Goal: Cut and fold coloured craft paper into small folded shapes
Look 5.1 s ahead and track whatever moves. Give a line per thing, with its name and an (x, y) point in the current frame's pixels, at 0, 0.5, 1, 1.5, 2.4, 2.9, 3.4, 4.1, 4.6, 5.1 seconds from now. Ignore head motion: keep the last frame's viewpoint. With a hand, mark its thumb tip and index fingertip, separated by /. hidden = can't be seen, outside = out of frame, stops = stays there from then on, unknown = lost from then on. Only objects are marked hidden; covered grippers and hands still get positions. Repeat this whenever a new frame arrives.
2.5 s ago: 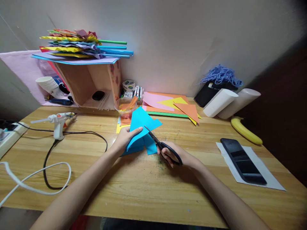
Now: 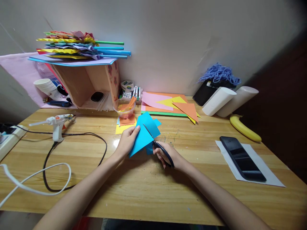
black scissors: (158, 148) (159, 150) (158, 149) (157, 148) (157, 147) (167, 135) (177, 126) (183, 130) stops
folded blue paper triangles: (142, 137) (143, 141) (142, 142) (142, 144) (143, 146) (136, 143) (135, 143) (131, 131) (136, 138) (128, 138)
left hand: (140, 126)/(137, 136) (141, 128)/(137, 136) (141, 128)/(138, 137) (143, 129)/(138, 138) (145, 130)/(140, 139) (139, 127)/(133, 136) (139, 141)/(132, 134) (130, 123)/(129, 126) (134, 127)/(134, 134) (117, 119)/(118, 107)
right hand: (154, 148)/(155, 153) (159, 149)/(152, 157) (157, 150)/(153, 156) (154, 150)/(154, 155) (152, 149)/(153, 154) (163, 133)/(162, 140) (177, 128)/(179, 128) (162, 135)/(166, 125) (148, 138)/(150, 123) (152, 133)/(153, 122)

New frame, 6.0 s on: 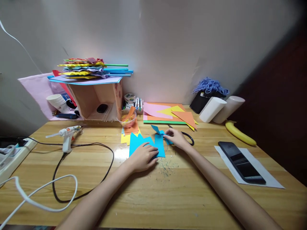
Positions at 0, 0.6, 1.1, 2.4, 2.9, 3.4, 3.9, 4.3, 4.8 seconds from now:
blue paper strip: (160, 148) (160, 142) (162, 149) (165, 148) (165, 149) (165, 148) (167, 148) (165, 155) (155, 143)
blue paper strip: hidden hidden (151, 143) (151, 149) (150, 137) (162, 146) (164, 148) (161, 153) (151, 142)
left hand: (159, 160)/(161, 155) (158, 146)/(159, 157) (157, 146)/(157, 159) (150, 147)/(149, 140) (145, 136)/(142, 133) (158, 147)/(154, 137) (165, 153)/(166, 145) (159, 151)/(160, 142) (151, 142)/(148, 135)
right hand: (164, 135)/(165, 135) (163, 154)/(160, 152) (165, 149)/(163, 151) (165, 151)/(166, 147) (165, 148)/(165, 143) (165, 146)/(167, 141) (166, 149)/(166, 141) (165, 144)/(162, 137) (169, 134)/(168, 135)

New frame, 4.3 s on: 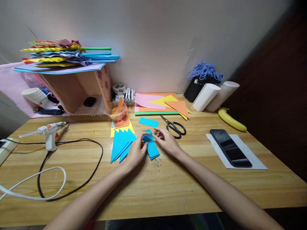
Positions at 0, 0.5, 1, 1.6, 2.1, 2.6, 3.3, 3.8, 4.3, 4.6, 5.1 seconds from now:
folded blue paper triangles: (121, 143) (121, 143) (121, 143) (121, 143) (121, 143) (121, 143) (113, 148) (124, 149) (138, 134) (131, 130) (134, 131)
blue paper strip: (149, 122) (151, 119) (140, 137) (147, 132) (147, 138) (134, 118) (121, 122) stops
blue paper strip: (152, 148) (142, 136) (141, 141) (147, 133) (146, 138) (133, 118) hidden hidden hidden hidden hidden
blue paper strip: (151, 146) (141, 135) (141, 141) (147, 133) (146, 138) (133, 118) hidden hidden hidden hidden hidden
left hand: (149, 143)/(150, 134) (140, 135)/(138, 128) (140, 134)/(140, 136) (141, 136)/(142, 131) (144, 141)/(148, 139) (110, 116)/(113, 117) (113, 129)/(111, 131) (130, 145)/(126, 139) (141, 137)/(141, 128) (124, 134)/(128, 127) (126, 138)/(129, 125)
right hand: (155, 136)/(153, 129) (160, 125)/(159, 127) (145, 146)/(146, 144) (156, 130)/(156, 130) (151, 139)/(148, 138) (133, 118)/(133, 122) (130, 140)/(136, 133) (134, 143)/(135, 135) (143, 136)/(146, 130) (143, 136)/(144, 133) (143, 135)/(150, 138)

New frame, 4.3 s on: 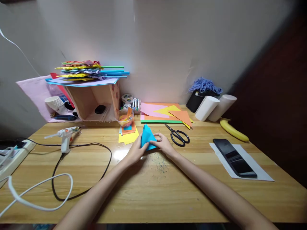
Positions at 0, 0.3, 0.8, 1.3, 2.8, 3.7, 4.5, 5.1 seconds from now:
left hand: (148, 143)/(148, 134) (132, 139)/(135, 133) (134, 143)/(137, 131) (140, 143)/(144, 131) (138, 140)/(141, 137) (146, 144)/(146, 134) (149, 150)/(143, 134) (147, 146)/(142, 135)
right hand: (150, 141)/(152, 136) (150, 142)/(150, 139) (150, 140)/(156, 144) (150, 141)/(151, 144) (150, 141)/(152, 142) (151, 138)/(149, 137) (147, 151)/(148, 130) (148, 144)/(146, 136)

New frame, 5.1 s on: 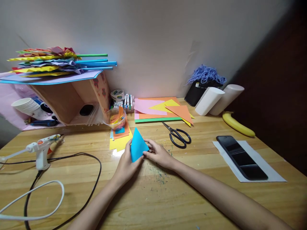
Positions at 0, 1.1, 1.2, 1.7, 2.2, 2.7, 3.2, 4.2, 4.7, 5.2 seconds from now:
folded blue paper triangles: (138, 145) (182, 112) stops
pink paper sheet: (146, 107) (146, 105) (145, 105) (151, 86) (145, 146) (135, 157) (135, 158) (139, 162) (142, 164) (140, 167)
left hand: (143, 154)/(136, 140) (140, 150)/(140, 144) (140, 150)/(140, 144) (136, 147)/(140, 145) (133, 147)/(137, 143) (129, 144)/(137, 143) (133, 146)/(140, 143) (135, 150)/(140, 151) (138, 149)/(140, 149) (136, 150)/(137, 154)
right hand: (144, 152)/(141, 142) (151, 113)/(150, 110) (145, 112)/(146, 109) (160, 94)/(155, 94) (164, 134)/(163, 129) (153, 159)/(141, 150) (152, 162)/(140, 151) (162, 148)/(150, 145) (150, 154)/(147, 150) (151, 150)/(154, 159)

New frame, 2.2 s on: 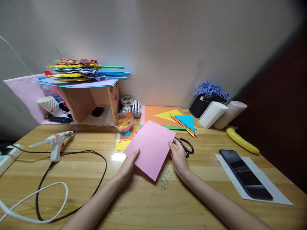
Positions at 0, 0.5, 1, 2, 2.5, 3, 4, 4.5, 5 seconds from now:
pink paper sheet: (151, 148) (141, 158) (143, 159) (146, 163) (148, 166) (146, 168) (151, 162) (149, 156) (146, 151)
left hand: (139, 149)/(142, 146) (134, 146)/(142, 146) (138, 148)/(144, 147) (140, 152)/(144, 154) (143, 152)/(144, 152) (141, 152)/(141, 157) (149, 162)/(148, 164) (145, 156)/(145, 158) (143, 153)/(143, 156)
right hand: (168, 140)/(167, 136) (156, 163)/(145, 153) (154, 166)/(144, 154) (166, 153)/(155, 149) (154, 158)/(151, 154) (155, 154)/(157, 163) (163, 146)/(160, 151) (155, 153)/(156, 159) (153, 159)/(150, 159)

